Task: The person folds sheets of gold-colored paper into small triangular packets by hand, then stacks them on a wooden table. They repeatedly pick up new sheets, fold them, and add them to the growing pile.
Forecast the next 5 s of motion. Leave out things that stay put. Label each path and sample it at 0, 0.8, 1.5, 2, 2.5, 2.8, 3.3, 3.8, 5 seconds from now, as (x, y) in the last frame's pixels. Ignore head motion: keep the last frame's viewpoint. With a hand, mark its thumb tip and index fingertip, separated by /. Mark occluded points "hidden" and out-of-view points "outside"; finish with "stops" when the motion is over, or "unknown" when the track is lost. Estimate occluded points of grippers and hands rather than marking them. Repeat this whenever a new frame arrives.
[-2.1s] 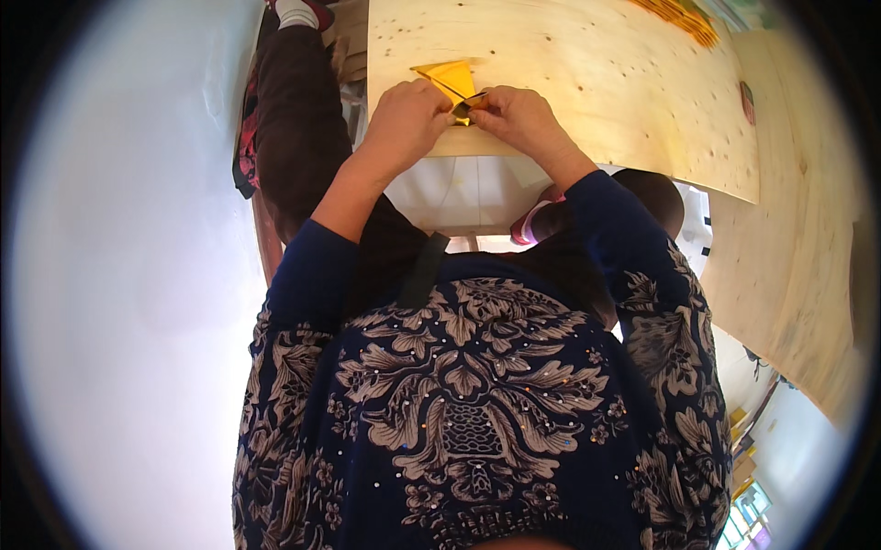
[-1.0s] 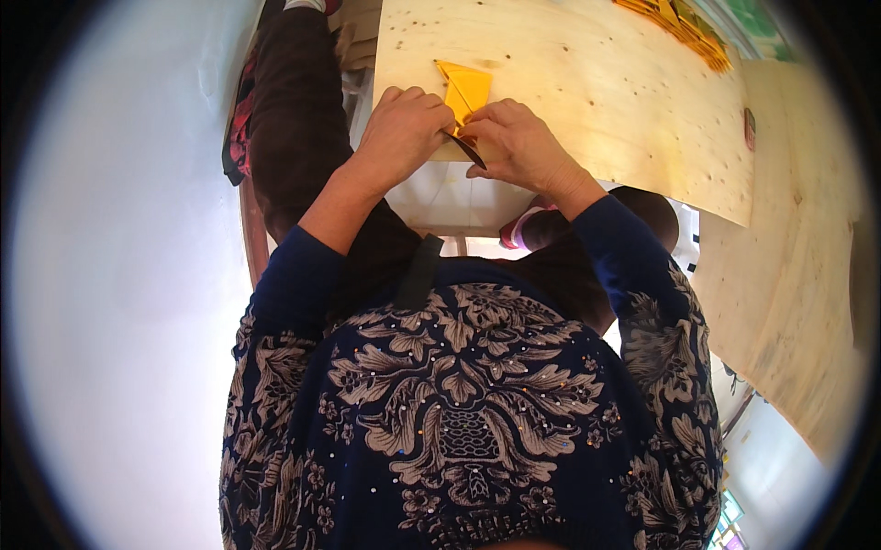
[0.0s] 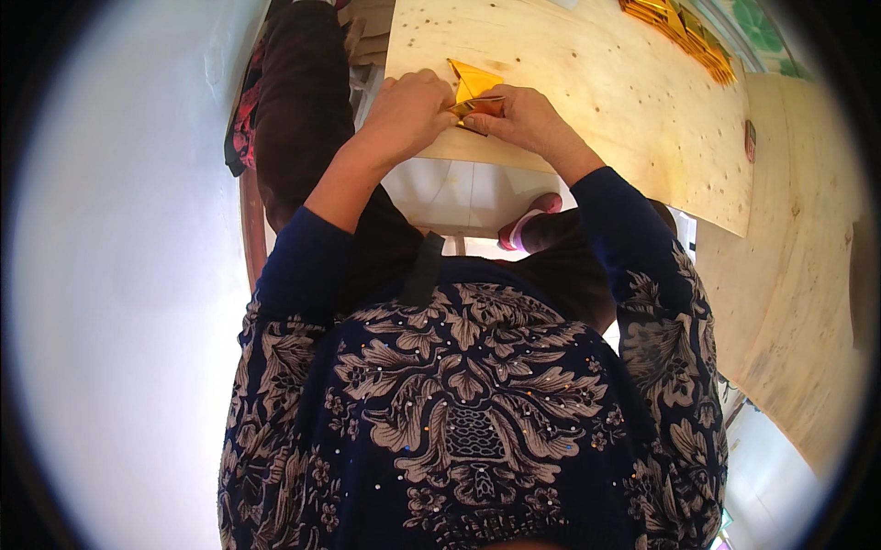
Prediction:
left hand: (448, 115)/(444, 107) (468, 185)/(473, 137) (463, 176)/(472, 135) (461, 176)/(478, 137) (466, 182)/(481, 138) (470, 182)/(481, 137) (459, 110)/(457, 103) (474, 100)/(467, 89) (467, 92)/(453, 86)
right hand: (466, 122)/(477, 108) (471, 126)/(479, 103) (472, 106)/(479, 104) (472, 88)/(484, 93) (472, 87)/(486, 90) (473, 83)/(484, 84) (480, 169)/(480, 142) stops

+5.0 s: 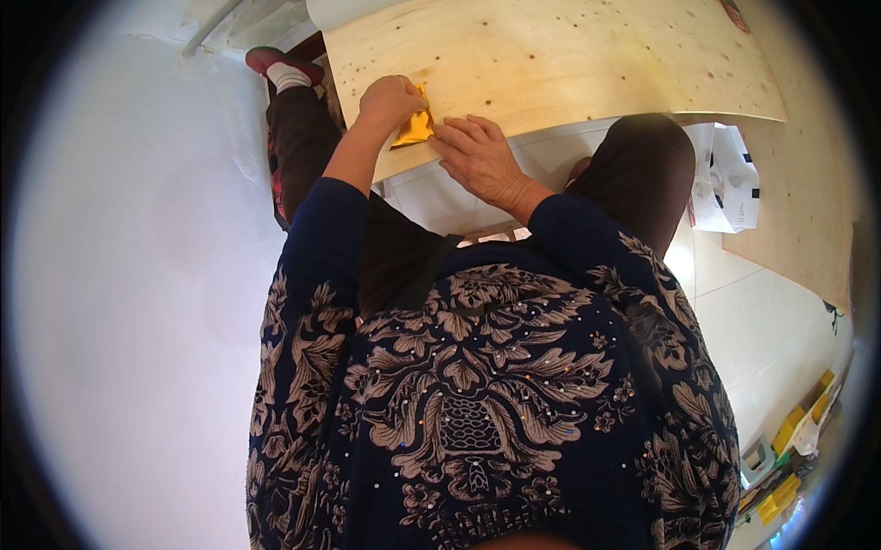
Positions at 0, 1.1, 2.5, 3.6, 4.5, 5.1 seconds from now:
folded gold paper packet: (416, 117) (423, 112) (422, 111) (418, 108) (489, 134) (530, 163)
left hand: (422, 103)/(411, 104) (430, 102)/(414, 101) (456, 178)/(423, 140) (469, 165)/(439, 122) (480, 157)/(476, 145) (512, 174)/(504, 161)
right hand: (447, 163)/(435, 142) (447, 153)/(440, 133) (446, 122)/(436, 105) (429, 105)/(426, 88) (511, 145)/(519, 131) (576, 172)/(574, 151)

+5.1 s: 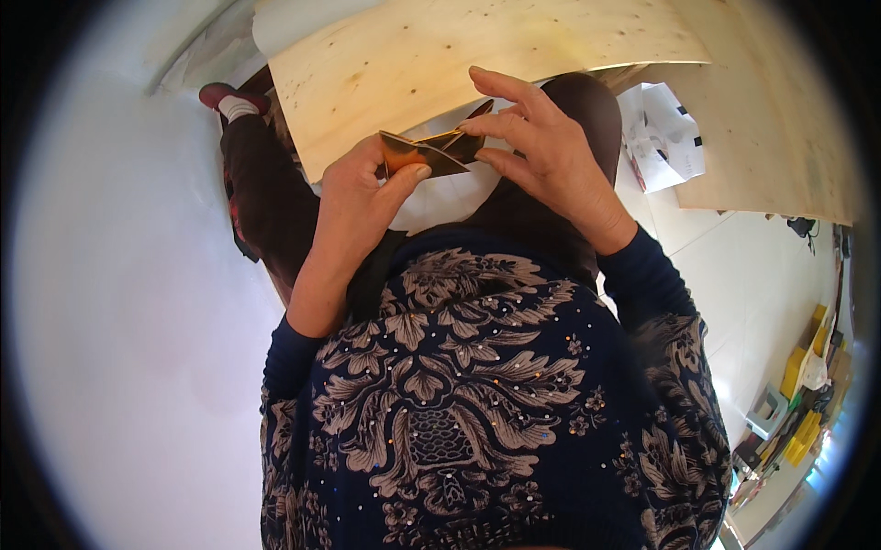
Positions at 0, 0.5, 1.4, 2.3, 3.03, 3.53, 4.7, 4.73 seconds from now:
folded gold paper packet: (435, 150) (439, 232) (442, 238) (443, 237) (434, 234) (418, 208) (416, 122) (417, 123)
left hand: (420, 168)/(410, 157) (432, 247)/(432, 228) (421, 247)/(416, 227) (422, 241)/(418, 227) (426, 224)/(412, 215) (400, 224)/(394, 205) (374, 137)/(369, 96) (371, 136)/(362, 94)
right hand: (486, 147)/(476, 122) (481, 236)/(476, 212) (476, 234)/(474, 214) (484, 225)/(476, 206) (482, 232)/(484, 224) (438, 197)/(424, 175) (439, 126)/(440, 127) (439, 127)/(441, 128)

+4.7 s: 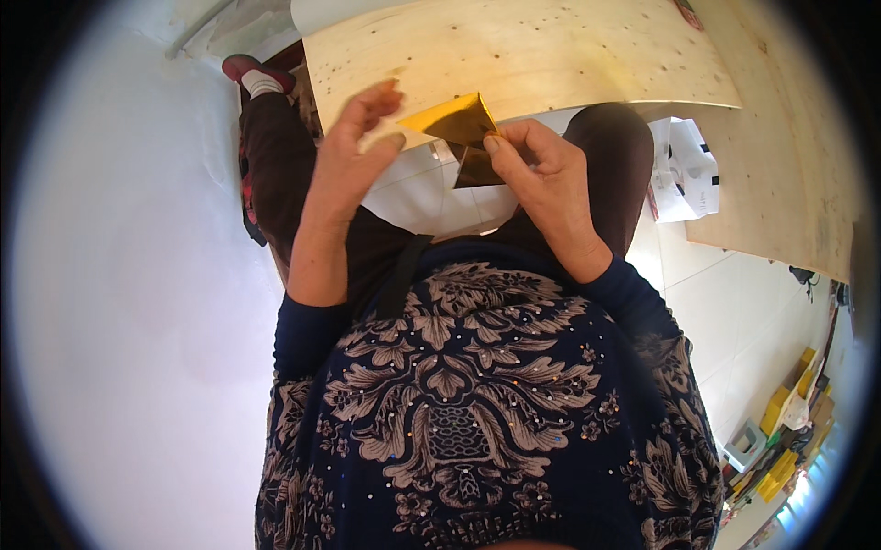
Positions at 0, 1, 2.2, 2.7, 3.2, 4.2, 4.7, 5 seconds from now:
folded gold paper packet: (465, 136) (477, 154) (438, 191) (442, 230) (444, 239) (459, 230) (463, 209) (468, 218)
left hand: (415, 141)/(411, 96) (435, 128)/(446, 88) (441, 141)/(462, 177) (462, 152)/(465, 142) (460, 167)/(465, 157) (467, 168)/(469, 164) (473, 148)/(461, 152) (472, 125)/(464, 128)
right hand: (487, 144)/(487, 145) (502, 136)/(482, 151) (473, 147)/(443, 132) (482, 178)/(482, 155) (485, 183)/(483, 177) (488, 179)/(500, 177) (489, 170)/(491, 171) (498, 163)/(501, 175)

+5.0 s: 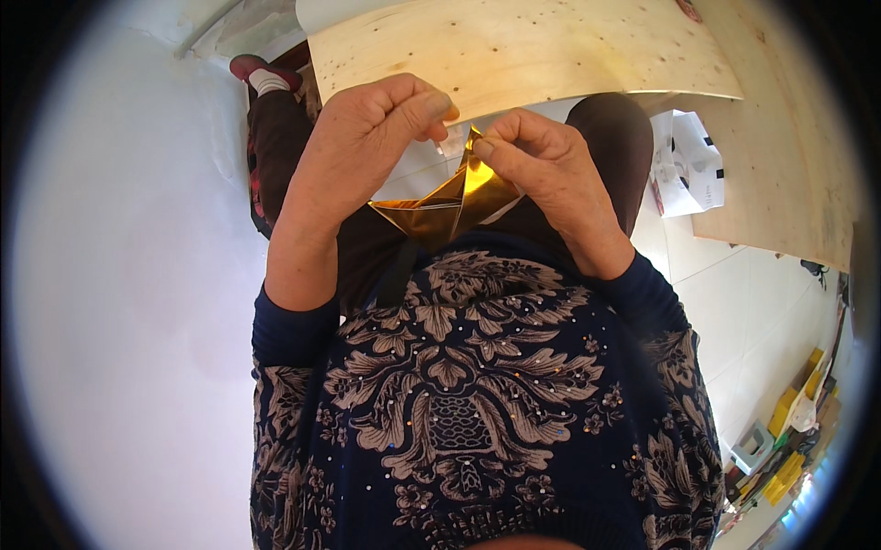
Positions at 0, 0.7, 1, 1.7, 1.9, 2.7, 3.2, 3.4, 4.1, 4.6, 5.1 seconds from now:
folded gold paper packet: (452, 202) (445, 168) (454, 149) (424, 169) (387, 132) (360, 107) (359, 107) (350, 103) (367, 110) (409, 124) (457, 72)
left hand: (449, 110)/(445, 116) (375, 57)/(409, 69) (397, 146)/(398, 133) (379, 131)/(375, 146) (331, 105)/(338, 104) (402, 147)/(379, 108) (397, 146)/(378, 109) (375, 141)/(369, 106) (382, 144)/(365, 105) (396, 148)/(399, 124) (375, 123)/(364, 79)
right hand: (479, 148)/(484, 160) (490, 125)/(489, 140) (509, 112)/(509, 129) (473, 106)/(466, 119) (428, 79)/(424, 92) (409, 103)/(401, 76) (394, 116)/(392, 75) (363, 155)/(358, 107) (393, 138)/(386, 105) (457, 130)/(459, 143) (486, 85)/(482, 91)

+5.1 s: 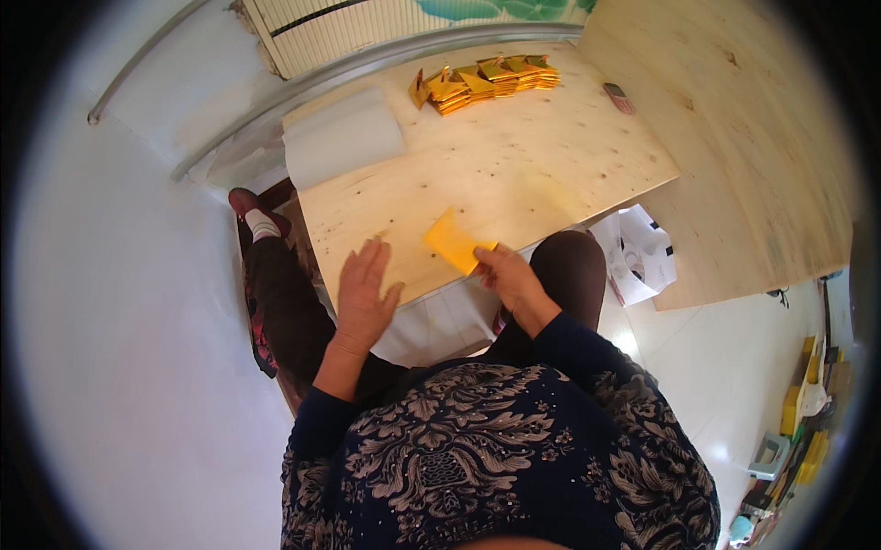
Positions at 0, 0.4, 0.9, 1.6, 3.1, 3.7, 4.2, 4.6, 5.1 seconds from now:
folded gold paper packet: (457, 245) (443, 137) (417, 102) stops
left hand: (398, 288)/(389, 253) (375, 298)/(359, 273) (378, 301)/(364, 278) (356, 283)/(351, 289) (418, 354)/(409, 349) stops
right hand: (476, 249)/(472, 252) (457, 151)/(463, 154) (422, 116)/(430, 115) (490, 285)/(499, 295) (467, 354)/(480, 349) stops

